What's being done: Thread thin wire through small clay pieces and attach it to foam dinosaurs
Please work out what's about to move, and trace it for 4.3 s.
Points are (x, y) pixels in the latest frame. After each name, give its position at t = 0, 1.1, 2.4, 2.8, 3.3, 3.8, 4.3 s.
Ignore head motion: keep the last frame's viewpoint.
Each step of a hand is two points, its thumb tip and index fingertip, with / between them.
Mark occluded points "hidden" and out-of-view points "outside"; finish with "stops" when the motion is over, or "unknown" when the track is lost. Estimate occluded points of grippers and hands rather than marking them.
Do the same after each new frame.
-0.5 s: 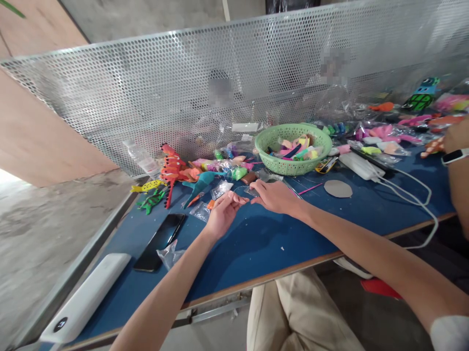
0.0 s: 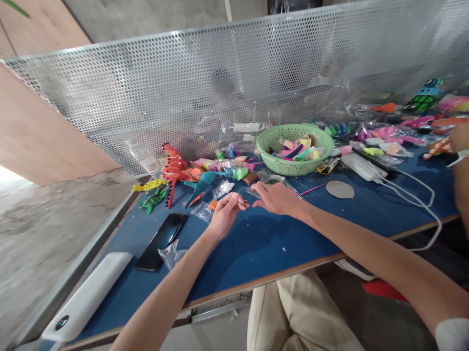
thin metal wire: (249, 198) (249, 196) (243, 203) (250, 198) (252, 200) (251, 190) (252, 186)
left hand: (238, 196)/(242, 205) (236, 191)/(240, 194) (234, 190)/(239, 191) (244, 198)/(246, 199) (242, 199)/(244, 196) (238, 195)/(241, 194) (244, 195)/(246, 192)
right hand: (252, 205)/(254, 192) (252, 204)/(249, 188) (246, 212)/(254, 217) (257, 190)/(254, 183) (258, 191)/(257, 195) (262, 182)/(260, 183) (255, 190)/(253, 191)

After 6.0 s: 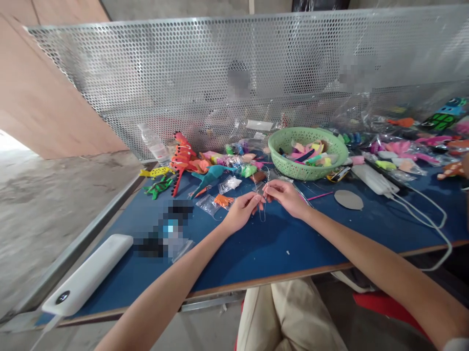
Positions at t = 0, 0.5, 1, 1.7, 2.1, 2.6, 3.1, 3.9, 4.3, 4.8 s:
left hand: (261, 197)/(266, 204) (257, 195)/(261, 202) (252, 190)/(255, 199) (260, 198)/(259, 201) (260, 200)/(258, 207) (257, 196)/(259, 195) (261, 202)/(261, 200) (259, 198)/(260, 198) (260, 200)/(265, 203) (260, 200)/(260, 207)
right hand: (266, 190)/(264, 191) (266, 190)/(264, 191) (264, 190)/(262, 192) (264, 191)/(261, 193) (264, 192)/(261, 195) (266, 187)/(265, 192) (266, 188)/(265, 194) (266, 188)/(264, 188) (268, 193)/(261, 191) (265, 201)/(257, 202)

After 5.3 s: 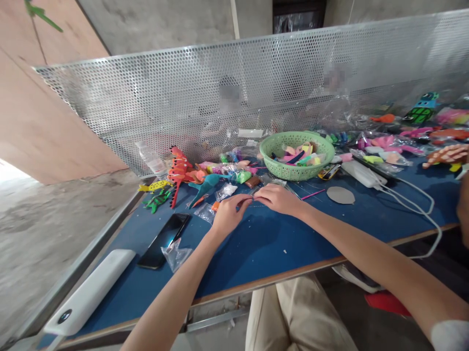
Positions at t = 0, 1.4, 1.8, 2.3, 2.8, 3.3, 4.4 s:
thin metal wire: (254, 200) (253, 198) (253, 195) (251, 194) (252, 195) (251, 194) (254, 184)
left hand: (250, 202)/(253, 200) (241, 192)/(243, 190) (240, 191)/(240, 192) (238, 191)/(237, 194) (241, 192)/(241, 195) (241, 192)/(244, 198) (244, 193)/(247, 192)
right hand: (257, 200)/(254, 201) (258, 195)/(258, 197) (259, 191)/(257, 189) (259, 192)/(251, 192) (257, 193)/(256, 194) (255, 194)/(255, 196) (267, 181)/(264, 171)

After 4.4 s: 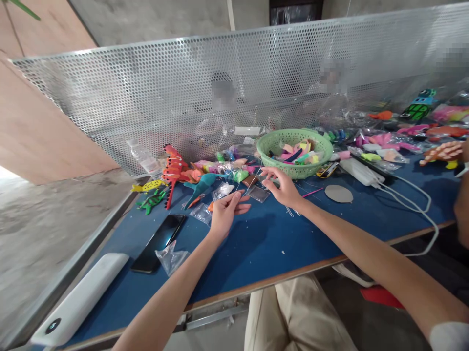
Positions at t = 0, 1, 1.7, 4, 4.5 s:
thin metal wire: (251, 184) (273, 213) (267, 222) stops
teal foam dinosaur: (204, 182) (204, 182) (204, 182) hidden (123, 217)
left hand: (241, 194)/(244, 193) (264, 221)/(267, 221) (234, 195)/(237, 191) unknown
right hand: (265, 182)/(262, 171) (260, 186)/(263, 196) (265, 216)/(266, 215) (268, 211)/(269, 216) (269, 209)/(269, 214)

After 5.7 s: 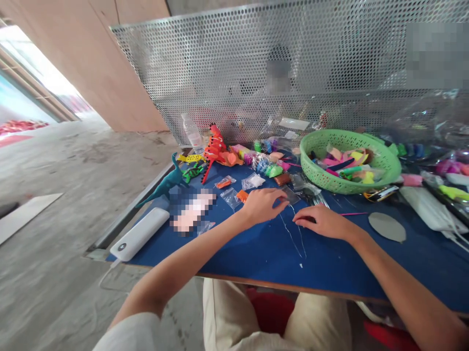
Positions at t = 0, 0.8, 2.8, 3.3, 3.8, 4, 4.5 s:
black smartphone: (193, 212) (193, 212) hidden (223, 184) (280, 186) stops
left hand: (287, 202)/(286, 198) (275, 220)/(278, 219) unknown
right hand: (296, 222)/(294, 224) (292, 219)/(294, 215) (299, 220)/(308, 222) (283, 211)/(282, 207) (282, 209)/(283, 185) (280, 214)/(278, 187) (277, 211)/(277, 186)

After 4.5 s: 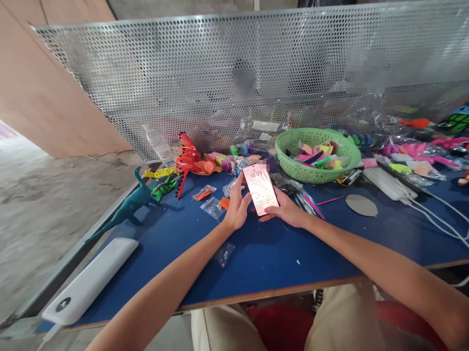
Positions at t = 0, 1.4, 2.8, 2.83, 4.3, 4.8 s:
right hand: (264, 211)/(260, 186) (267, 210)/(261, 191) (277, 186)/(259, 189) stops

